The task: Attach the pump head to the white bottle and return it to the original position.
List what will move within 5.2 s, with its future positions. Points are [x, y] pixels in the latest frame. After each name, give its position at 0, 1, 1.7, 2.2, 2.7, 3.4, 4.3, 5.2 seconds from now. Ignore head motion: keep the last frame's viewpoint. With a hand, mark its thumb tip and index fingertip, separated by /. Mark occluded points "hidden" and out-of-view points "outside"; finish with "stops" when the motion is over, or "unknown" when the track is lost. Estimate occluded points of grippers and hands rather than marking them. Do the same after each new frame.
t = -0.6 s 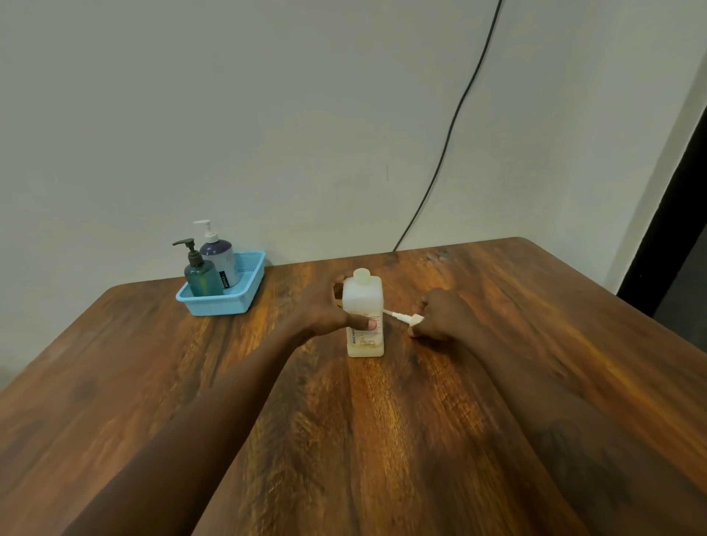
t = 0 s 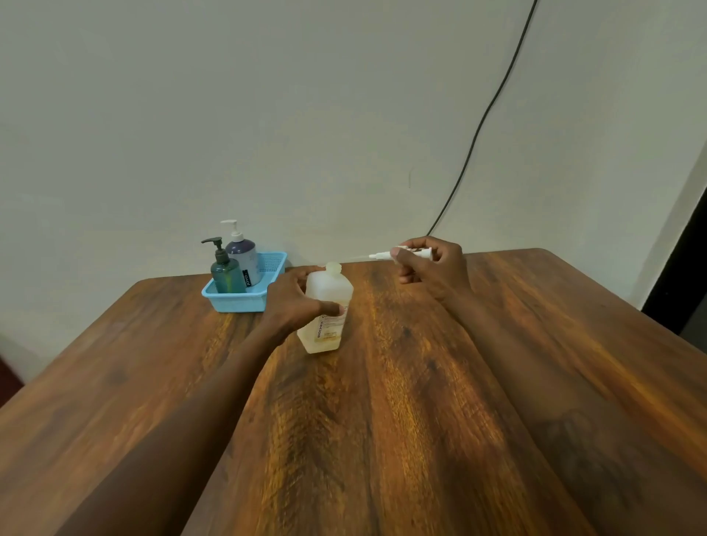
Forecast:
translucent white bottle: [326, 311] [324, 313] [340, 307] [340, 297] [344, 302] [342, 294] [348, 295] [352, 290]
white pump head: [411, 254] [371, 247] [353, 239] [340, 226] [345, 234] [347, 228] [354, 225] [353, 219]
left hand: [341, 307]/[320, 271] [339, 312]/[323, 270] [362, 292]/[339, 259] [357, 280]/[335, 251] [356, 291]/[338, 258] [360, 279]/[339, 248] [367, 276]/[339, 246] [368, 271]/[341, 242]
right hand: [396, 252]/[403, 252] [362, 255]/[369, 242] [333, 257]/[354, 243] [343, 248]/[349, 225] [350, 254]/[339, 238] [347, 226]/[352, 222] [347, 227]/[345, 227] [347, 237]/[351, 215]

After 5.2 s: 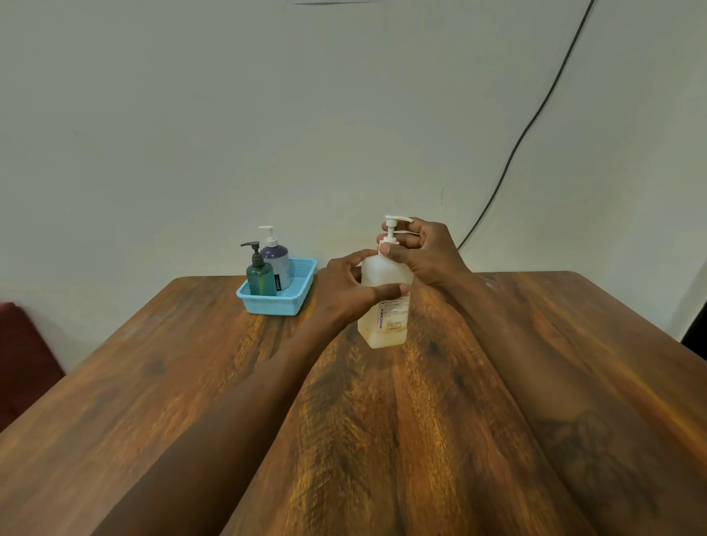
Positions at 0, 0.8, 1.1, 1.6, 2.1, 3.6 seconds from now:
translucent white bottle: [386, 300] [397, 306] [402, 308] [409, 292] [464, 260] [495, 247]
white pump head: [391, 231] [402, 241] [407, 248] [422, 236] [467, 212] [494, 218]
left hand: [403, 282]/[377, 253] [409, 290]/[394, 255] [420, 293]/[401, 261] [432, 281]/[406, 249] [483, 249]/[459, 228] [496, 247]/[481, 232]
right hand: [385, 248]/[389, 227] [414, 215]/[398, 221] [403, 219]/[405, 230] [413, 257]/[423, 247] [464, 225]/[474, 219] [496, 228]/[504, 227]

